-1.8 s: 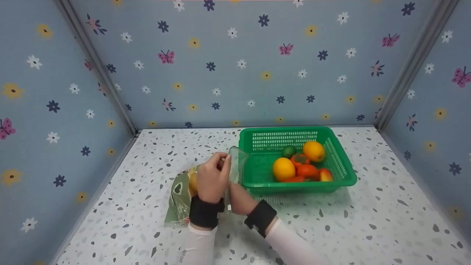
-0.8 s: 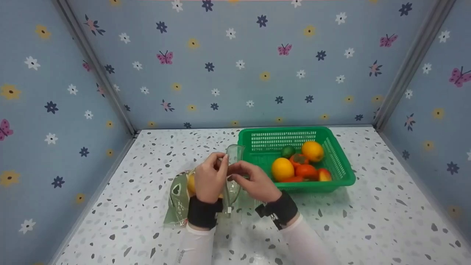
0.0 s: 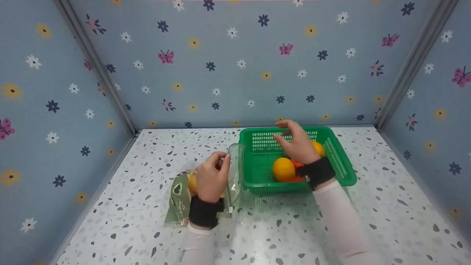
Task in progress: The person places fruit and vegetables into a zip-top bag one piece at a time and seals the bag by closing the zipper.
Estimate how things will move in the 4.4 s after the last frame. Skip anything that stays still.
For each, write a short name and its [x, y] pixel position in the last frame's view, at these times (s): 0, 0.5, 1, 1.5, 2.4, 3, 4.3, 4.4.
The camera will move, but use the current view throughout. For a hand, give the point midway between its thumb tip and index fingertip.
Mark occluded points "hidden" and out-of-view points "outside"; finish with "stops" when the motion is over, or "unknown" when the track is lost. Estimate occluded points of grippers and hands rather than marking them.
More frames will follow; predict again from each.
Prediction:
orange: [284, 169] [284, 169] [282, 169] [281, 167] [275, 151] [257, 157] [233, 172] [228, 173]
right hand: [268, 129] [265, 156] [268, 168] [267, 163] [264, 139] [252, 142] [224, 159] [221, 163]

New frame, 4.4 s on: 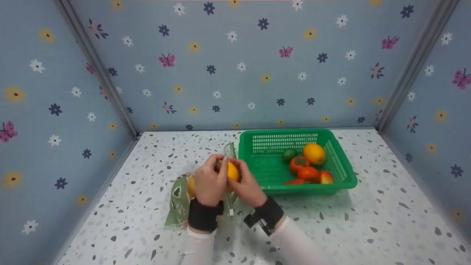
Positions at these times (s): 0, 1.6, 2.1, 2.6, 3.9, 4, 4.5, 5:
right hand: [221, 165] [213, 191] [215, 177] [228, 170] [296, 130] [300, 133] [303, 143] [299, 145]

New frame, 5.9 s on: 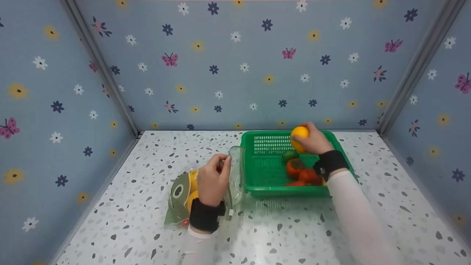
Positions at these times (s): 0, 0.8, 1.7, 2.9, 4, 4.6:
orange: [302, 139] [265, 157] [236, 173] hidden [229, 179] [229, 179]
right hand: [291, 128] [256, 142] [226, 161] unknown

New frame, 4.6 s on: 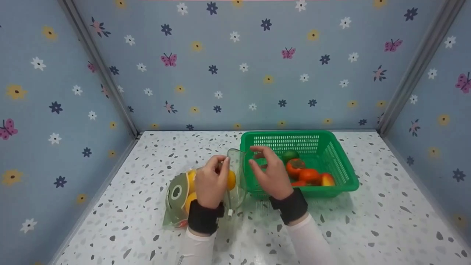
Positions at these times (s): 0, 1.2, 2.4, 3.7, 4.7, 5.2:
red-orange persimmon with leafy top: [296, 168] [295, 168] [289, 150] [240, 173] hidden hidden
right hand: [244, 151] [282, 160] [276, 147] [229, 167] unknown

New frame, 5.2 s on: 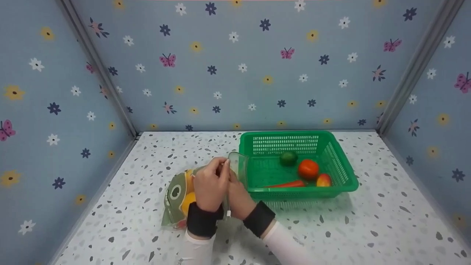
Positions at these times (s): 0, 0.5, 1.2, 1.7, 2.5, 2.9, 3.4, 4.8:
carrot: [287, 185] [287, 185] [287, 185] [287, 185] [287, 185] [287, 185] [281, 185] [277, 140]

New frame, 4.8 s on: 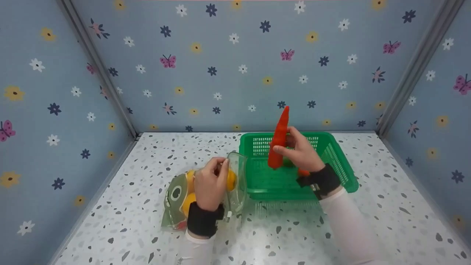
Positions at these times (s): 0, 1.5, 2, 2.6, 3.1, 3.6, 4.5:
carrot: [279, 140] [222, 181] [207, 193] [204, 191] [205, 191] [204, 190] [207, 193]
right hand: [269, 137] [219, 172] [213, 185] [216, 186] [216, 190] [219, 192] [230, 175]

